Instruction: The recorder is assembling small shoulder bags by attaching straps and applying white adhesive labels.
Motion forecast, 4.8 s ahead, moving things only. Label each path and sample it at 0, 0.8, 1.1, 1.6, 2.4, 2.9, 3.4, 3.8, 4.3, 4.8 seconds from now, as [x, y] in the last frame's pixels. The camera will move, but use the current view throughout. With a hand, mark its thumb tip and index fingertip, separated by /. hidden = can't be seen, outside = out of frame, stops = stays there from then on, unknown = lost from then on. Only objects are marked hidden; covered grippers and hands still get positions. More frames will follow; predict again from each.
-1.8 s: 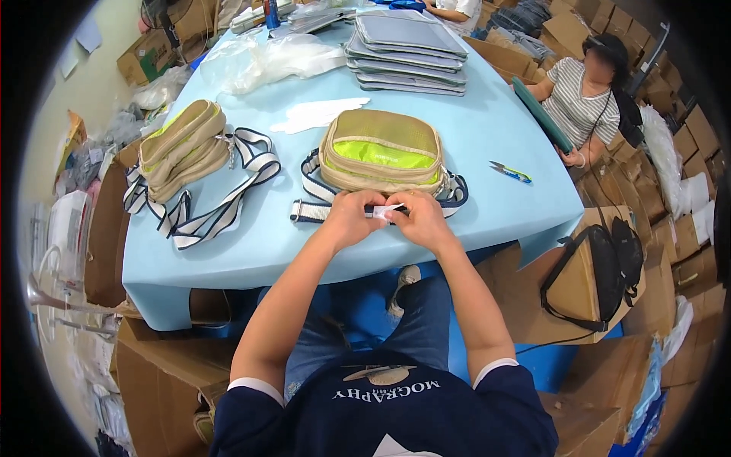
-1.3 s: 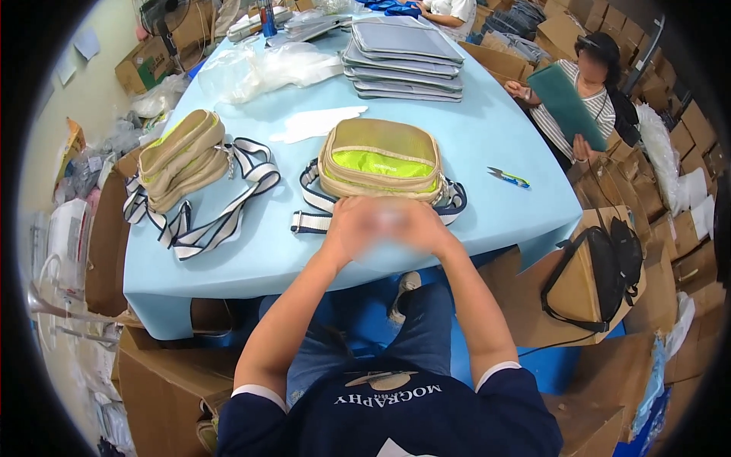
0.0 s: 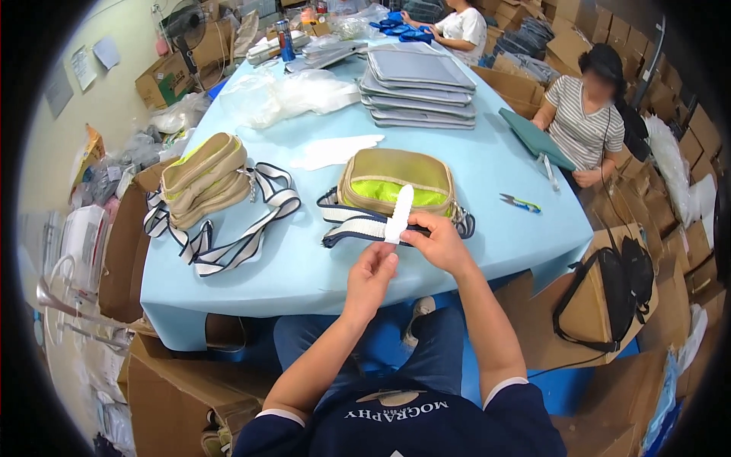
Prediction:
tan and lime shoulder bag with striped strap: [397, 185] [393, 185] [392, 186] [391, 186] [390, 186] [391, 191] [396, 185] [393, 238] [387, 234] [396, 217]
white paper label strip: [400, 215] [409, 218] [414, 218] [419, 218] [420, 216] [419, 228] [392, 91] outside [395, 32] [367, 54]
left hand: [394, 253]/[394, 243] [400, 237]/[396, 228] [410, 245]/[408, 234] [421, 242]/[416, 227] [420, 246]/[413, 228] [409, 259]/[409, 260] [411, 147]/[387, 109] [423, 26]/[350, 38] [296, 94]/[319, 67] [381, 122]/[364, 94]
right hand: [405, 236]/[400, 225] [405, 220]/[405, 222] [413, 211]/[406, 217] [419, 211]/[411, 214] [419, 215]/[417, 219] [416, 240]/[413, 235] [398, 95]/[414, 121] [391, 62]/[390, 22] [402, 81]/[407, 44] [385, 101]/[391, 55]

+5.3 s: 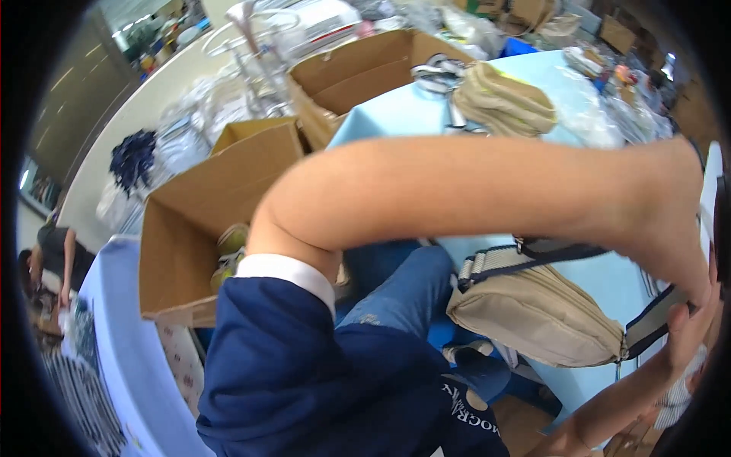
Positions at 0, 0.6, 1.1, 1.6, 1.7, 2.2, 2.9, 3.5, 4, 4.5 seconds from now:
tan and lime shoulder bag with striped strap: [535, 314] [165, 150] [281, 240] [251, 215] [240, 188] [259, 130] [373, 43] [366, 113] [372, 118] hidden
white paper label strip: [710, 200] [333, 174] [242, 186] [222, 173] [206, 151] [212, 95] outside [369, 78] hidden hidden
tan and lime shoulder bag with striped strap: [511, 95] [511, 95] [511, 95] [511, 95] [511, 95] [511, 95] [511, 95] [511, 95] [511, 95] [530, 105]
left hand: [702, 290]/[671, 242] [114, 49]/[114, 77] [250, 187]/[249, 204] [230, 182]/[236, 182] [209, 163]/[216, 163] [214, 101]/[226, 112] [353, 8]/[348, 10] [360, 83]/[363, 79] [339, 103]/[349, 100] [506, 115]/[515, 82]
right hand: [674, 305]/[705, 240] [512, 248]/[508, 237] [516, 256]/[513, 248] [522, 255]/[518, 250] [519, 248]/[516, 245] [522, 240]/[518, 239] [504, 243]/[500, 243] [503, 248]/[499, 248] [496, 249]/[495, 249] [489, 239]/[491, 239]

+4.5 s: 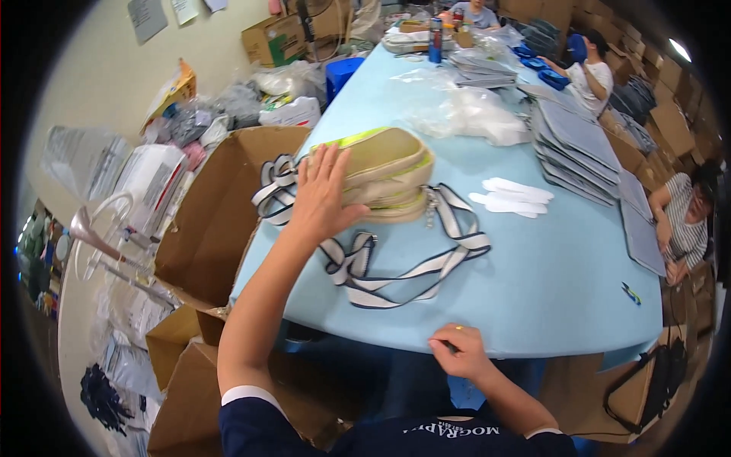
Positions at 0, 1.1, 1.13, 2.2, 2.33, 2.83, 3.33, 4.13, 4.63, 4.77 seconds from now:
tan and lime shoulder bag with striped strap: [377, 163] [566, 313] [568, 310] [585, 251] [595, 256] [600, 262] [591, 256] [610, 267] stops
left hand: [361, 199]/[345, 155] [559, 341]/[572, 323] [552, 325]/[566, 307] [472, 236]/[464, 231] [494, 247]/[485, 241] [489, 267]/[485, 266] [495, 292]/[498, 271] [533, 379]/[542, 352] [525, 379]/[532, 371] [529, 386]/[529, 374]
right hand: [435, 342]/[437, 342] [605, 311]/[599, 292] [610, 310]/[604, 291] [604, 288]/[612, 268] [615, 282]/[619, 265] [536, 360]/[547, 337] [569, 369]/[570, 349] [530, 380]/[539, 345] [603, 363]/[594, 340] [585, 381]/[589, 346]

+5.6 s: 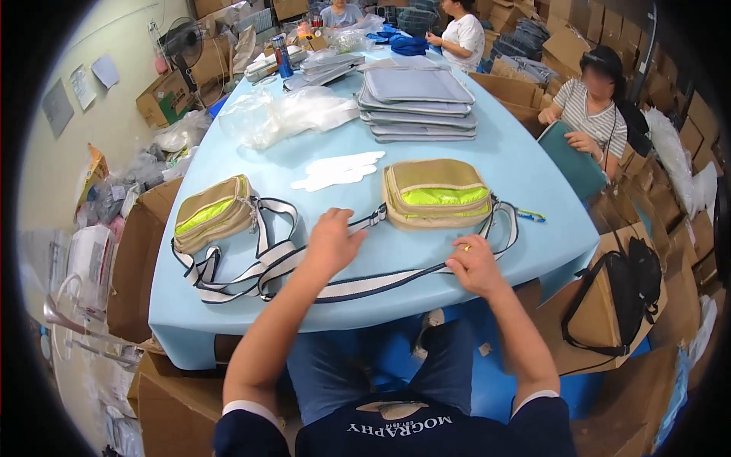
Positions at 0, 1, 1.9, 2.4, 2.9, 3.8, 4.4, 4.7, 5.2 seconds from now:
tan and lime shoulder bag with striped strap: [436, 194] [434, 196] [434, 199] [435, 197] [430, 193] [420, 200] [418, 200] [421, 196] [428, 193]
green and blue thread snips: [529, 215] [515, 211] [403, 242] [422, 235] [534, 212] [532, 226] stops
left hand: [364, 230]/[354, 222] [379, 224]/[378, 220] [378, 227]/[380, 221] [376, 225]/[379, 219] [411, 272]/[412, 255] [333, 329]/[326, 314] [362, 282]/[360, 293] [353, 280]/[352, 293] [355, 283]/[352, 296]
right hand: [450, 263]/[454, 261] [511, 223]/[516, 204] [415, 261]/[420, 247] [426, 253]/[429, 245] [533, 225]/[544, 227] [482, 244]/[498, 249] [361, 315]/[364, 282] [362, 319]/[360, 287] [359, 322]/[373, 303]

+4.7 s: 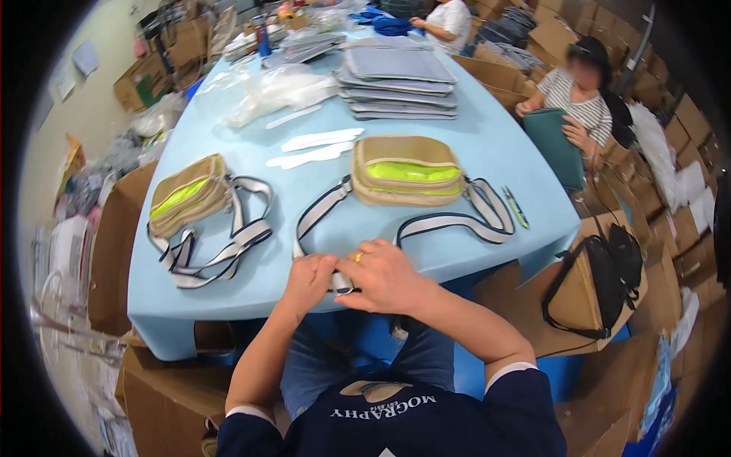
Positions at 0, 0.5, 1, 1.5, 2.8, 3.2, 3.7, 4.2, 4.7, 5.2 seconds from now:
tan and lime shoulder bag with striped strap: [407, 171] [414, 168] [383, 182] [395, 173] [402, 147] [393, 152] [392, 153] [393, 144] [385, 156] [386, 152]
left hand: [334, 257]/[334, 272] [337, 261]/[334, 274] [249, 238]/[234, 249] [389, 205]/[400, 176] [326, 355]/[303, 354] [325, 293]/[315, 279] [410, 314]/[402, 309] [428, 380]/[408, 372] [405, 362]/[398, 359] [312, 282]/[311, 273]
right hand: [345, 298]/[342, 265] [342, 301]/[356, 281] [477, 270]/[483, 249] [473, 272]/[482, 246] [413, 311]/[412, 285] [384, 298]/[384, 261] [417, 192]/[449, 154] [418, 171]/[444, 137] [414, 352]/[425, 335] [522, 216]/[531, 217]

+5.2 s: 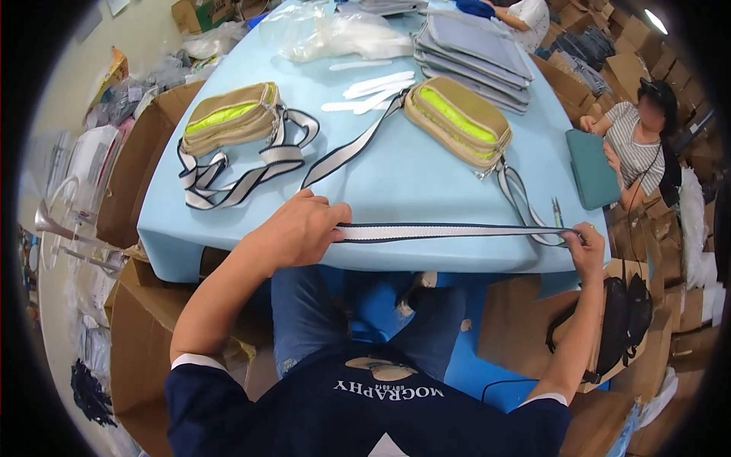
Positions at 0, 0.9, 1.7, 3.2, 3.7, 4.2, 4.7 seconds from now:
tan and lime shoulder bag with striped strap: [457, 122] [457, 122] [460, 121] [449, 124] [472, 115] [477, 116] [464, 122]
left hand: [342, 235]/[343, 226] [299, 171]/[301, 163] [402, 263]/[423, 248] [360, 230]/[364, 212] [360, 287]/[349, 267] [319, 249]/[313, 223] [434, 198]/[430, 177]
right hand: [565, 233]/[573, 236] [551, 234]/[558, 243] [553, 227]/[560, 234] [421, 201]/[419, 194] [489, 164]/[491, 160] [454, 231]/[456, 218] [430, 251]/[433, 234]

